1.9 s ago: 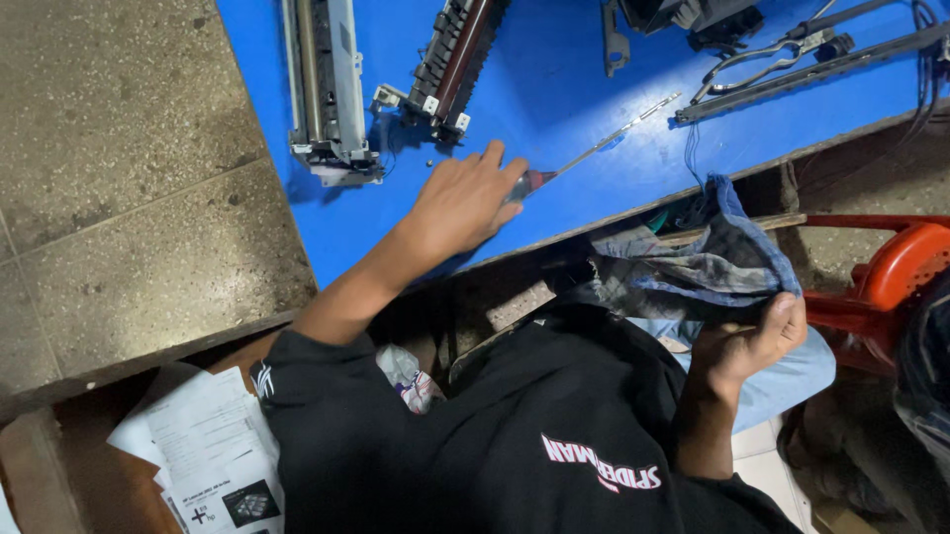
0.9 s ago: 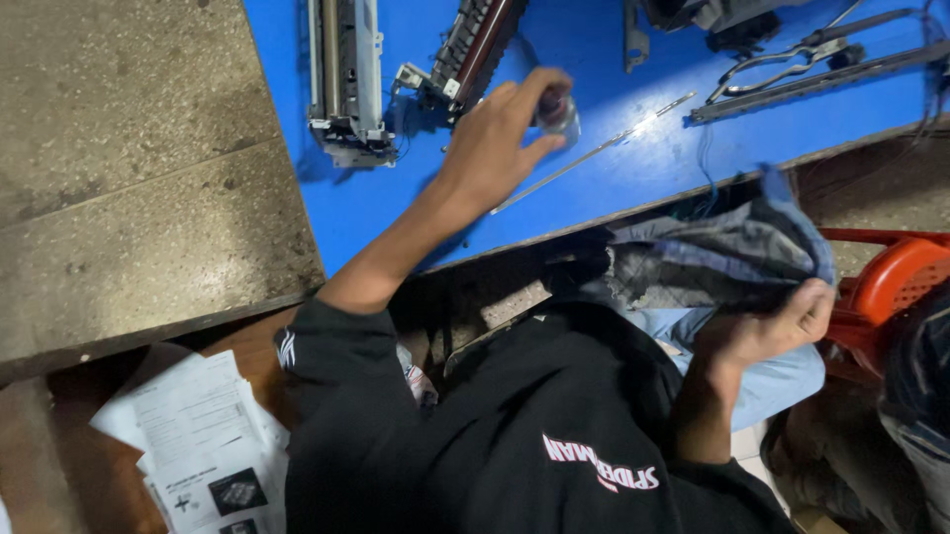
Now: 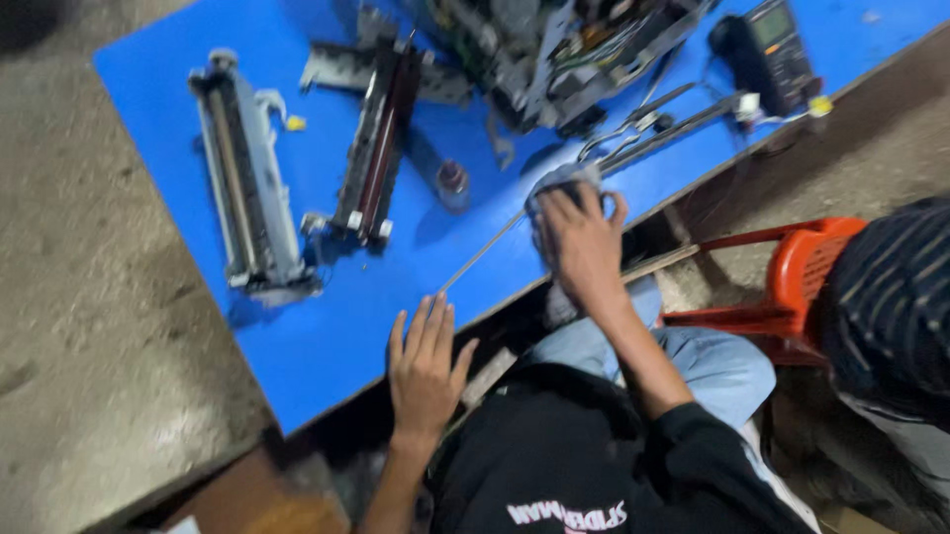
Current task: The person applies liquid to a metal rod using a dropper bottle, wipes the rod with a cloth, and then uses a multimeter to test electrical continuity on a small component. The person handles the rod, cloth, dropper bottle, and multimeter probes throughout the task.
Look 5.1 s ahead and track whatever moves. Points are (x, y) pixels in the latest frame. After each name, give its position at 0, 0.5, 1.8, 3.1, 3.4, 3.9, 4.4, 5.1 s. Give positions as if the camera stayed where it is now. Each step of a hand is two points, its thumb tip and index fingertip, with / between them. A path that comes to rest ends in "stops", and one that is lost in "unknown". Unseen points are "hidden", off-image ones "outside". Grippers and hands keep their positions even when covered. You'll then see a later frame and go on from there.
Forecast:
blue-grey checked cloth: (561, 200) (528, 228) (508, 238) (435, 279) (437, 285) (428, 290) (415, 296) (585, 297)
left hand: (474, 338)/(447, 299) (475, 336)/(429, 296) (474, 345)/(430, 295) (464, 352)/(369, 341) (464, 380)/(383, 313) (552, 312)/(512, 237) (552, 315)/(515, 232) (369, 328)/(362, 320)
right hand: (539, 217)/(541, 191) (504, 260)/(506, 235) (473, 274)/(516, 216) (444, 338)/(423, 304) (442, 343)/(423, 305) (445, 343)/(443, 297) (429, 355)/(409, 323) (620, 302)/(629, 283)

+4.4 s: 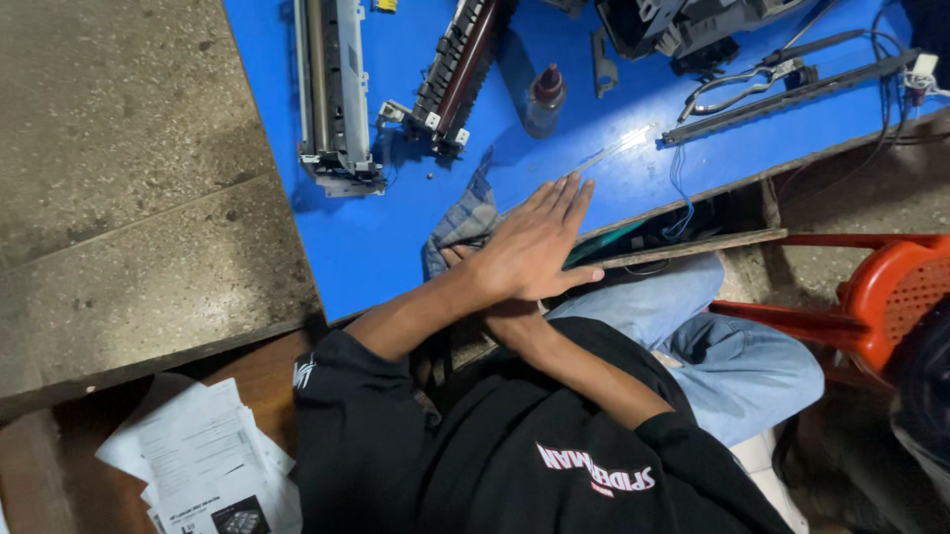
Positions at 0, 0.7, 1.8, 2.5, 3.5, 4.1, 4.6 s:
clear dropper bottle with red cap: (543, 102) (543, 102) (543, 102) (543, 102) (543, 102) (531, 98) (428, 235)
blue-grey checked cloth: (462, 227) (639, 264) (492, 227) (494, 224) (536, 196) stops
left hand: (601, 274)/(584, 180) (416, 242)/(410, 233) (456, 266)/(454, 240) (454, 264)/(449, 250) (475, 278)/(450, 235) (557, 132)/(530, 50) (424, 257)/(427, 197)
right hand: (463, 289)/(449, 253) (677, 277)/(693, 259) (476, 256)/(462, 220) (485, 260)/(471, 227) (535, 233)/(515, 191) (546, 237)/(508, 198) (541, 246)/(508, 202)

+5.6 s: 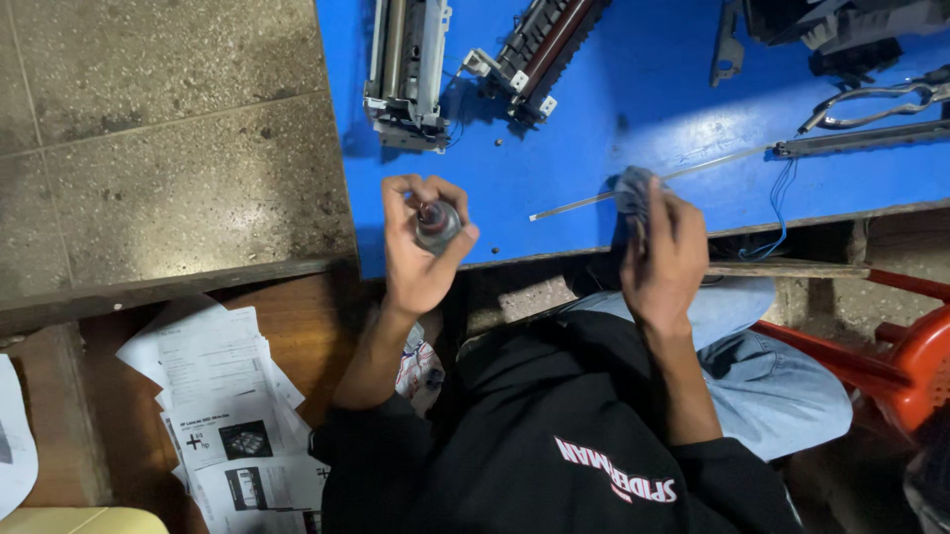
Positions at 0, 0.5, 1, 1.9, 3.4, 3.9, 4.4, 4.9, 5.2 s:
clear dropper bottle with red cap: (435, 224) (405, 193) stops
blue-grey checked cloth: (635, 200) (618, 207) (584, 210) (581, 210) (587, 218) (642, 199) (631, 237) (571, 231) (601, 201)
thin flat metal rod: (653, 181) (653, 181) (653, 181) (664, 162) (670, 183) (656, 145) (629, 150) stops
left hand: (474, 229)/(429, 197) (451, 207)/(359, 188) (546, 277)/(540, 219) (534, 257)/(541, 220) (534, 256)/(544, 222) (543, 268)/(545, 229) (535, 247)/(531, 239) (532, 240)/(524, 233) (533, 239)/(524, 234)
right hand: (638, 220)/(654, 177) (617, 234)/(616, 206) (571, 250)/(551, 210) (572, 240)/(554, 206) (579, 252)/(558, 208) (646, 225)/(643, 191) (609, 260)/(615, 237) (560, 244)/(540, 216) (590, 234)/(574, 201)

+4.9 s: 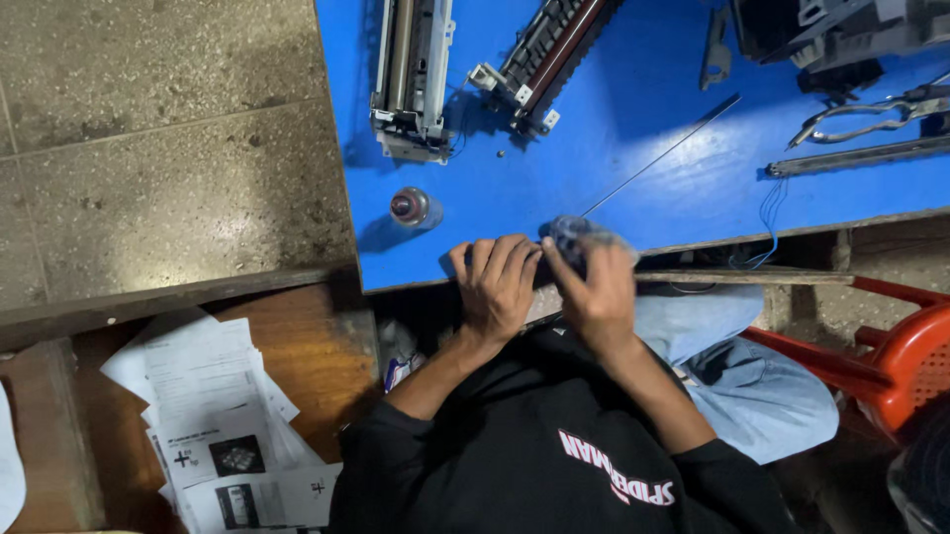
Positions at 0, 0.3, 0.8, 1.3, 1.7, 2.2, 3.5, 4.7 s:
blue-grey checked cloth: (580, 242) (609, 211) (616, 242) (675, 244) (798, 299) (856, 359) (654, 302) (612, 296)
thin flat metal rod: (641, 171) (639, 165) (665, 178) (617, 283) (612, 197) (689, 196) (640, 174) (684, 211)
left hand: (539, 250)/(531, 243) (541, 250)/(532, 245) (559, 306)/(565, 298) (479, 390)/(450, 400) (425, 344)/(418, 344) (589, 303)/(599, 294) (588, 284)/(603, 291) (614, 327)/(607, 336)
right hand: (568, 254)/(550, 228) (597, 244)/(583, 212) (584, 279)/(575, 253) (692, 215)/(692, 190) (873, 296)/(903, 308) outside (692, 300)/(699, 296) (621, 317)/(640, 282)

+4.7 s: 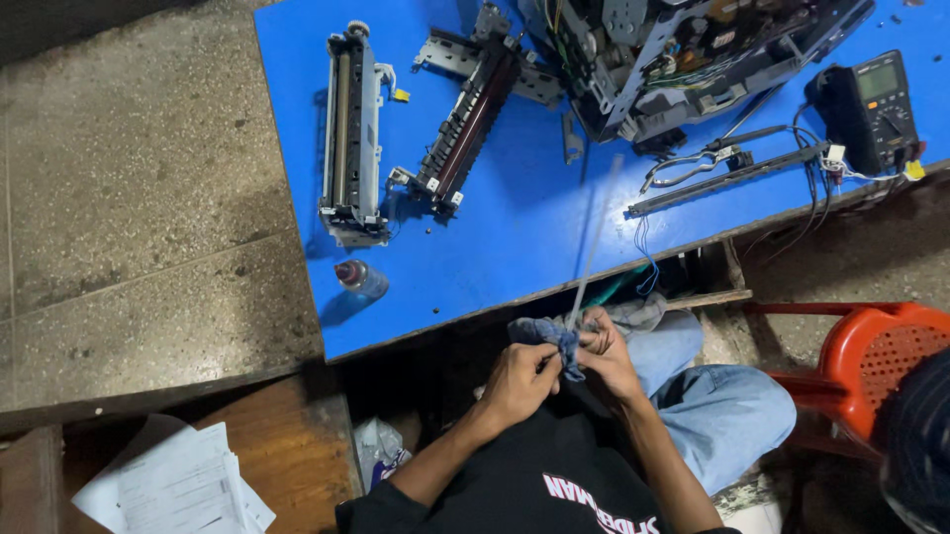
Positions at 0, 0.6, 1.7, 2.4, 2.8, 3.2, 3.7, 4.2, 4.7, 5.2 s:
blue-grey checked cloth: (564, 335) (664, 286) (520, 121) (537, 171) (694, 264) (621, 292) stops
thin flat metal rod: (592, 249) (622, 326) (445, 150) (415, 155) (415, 232) (581, 211) (584, 217) (573, 203) (548, 194) (480, 203)
green-handled tool: (612, 289) hidden (516, 207) (461, 247) (614, 325) hidden hidden hidden hidden hidden
left hand: (561, 356)/(560, 368) (520, 392)/(518, 391) (450, 322)/(462, 332) (439, 290)/(446, 305) (465, 307)/(461, 323) (525, 308)/(522, 317) (513, 280)/(512, 293) (509, 271)/(510, 286) (487, 279)/(501, 290) (481, 296)/(495, 304)
right hand: (574, 352)/(585, 319) (716, 275)/(739, 268) (556, 32)/(570, 19) (521, 220)/(505, 204) (662, 309)/(659, 294) (670, 283)/(678, 270) (761, 240)/(800, 234) (773, 278)/(758, 288) (851, 302)/(928, 304) (825, 157)/(826, 135)

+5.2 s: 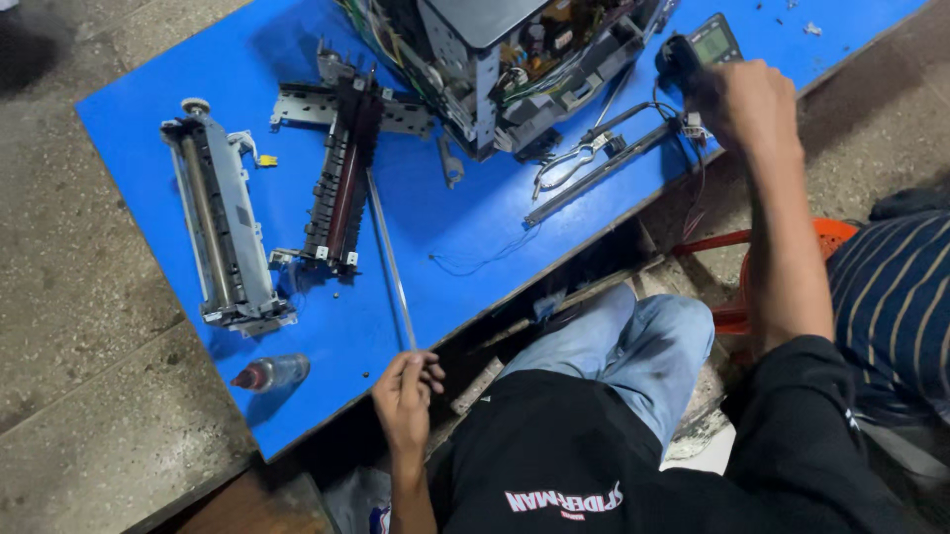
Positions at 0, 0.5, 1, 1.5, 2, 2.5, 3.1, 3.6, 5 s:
thin flat metal rod: (390, 264) (430, 247) (401, 231) (411, 234) stops
long dark bar with wires and connectors: (601, 174) (607, 190) (536, 233) stops
black multimeter probe: (616, 120) (616, 120) (616, 120) (616, 120) (704, 141) (671, 201) (666, 312) (670, 316) (384, 362)
red multimeter probe: hidden hidden (679, 117) (685, 106) (781, 180) (882, 304) (766, 315) (773, 319) (451, 312)
left hand: (420, 356)/(438, 357) (434, 337)/(445, 350) (406, 311)/(408, 329) (498, 265)/(478, 268) (723, 122)/(717, 142) (676, 220)/(684, 203) (680, 321)/(687, 316) (683, 323)/(690, 317) (394, 368)/(379, 357)
right hand: (697, 116)/(692, 94) (706, 164)/(699, 137) (613, 180)/(621, 156) (682, 136)/(690, 120) (753, 185)/(767, 177) (835, 284)/(885, 293) (748, 311)/(783, 317) (748, 313)/(783, 321) (447, 323)/(443, 310)

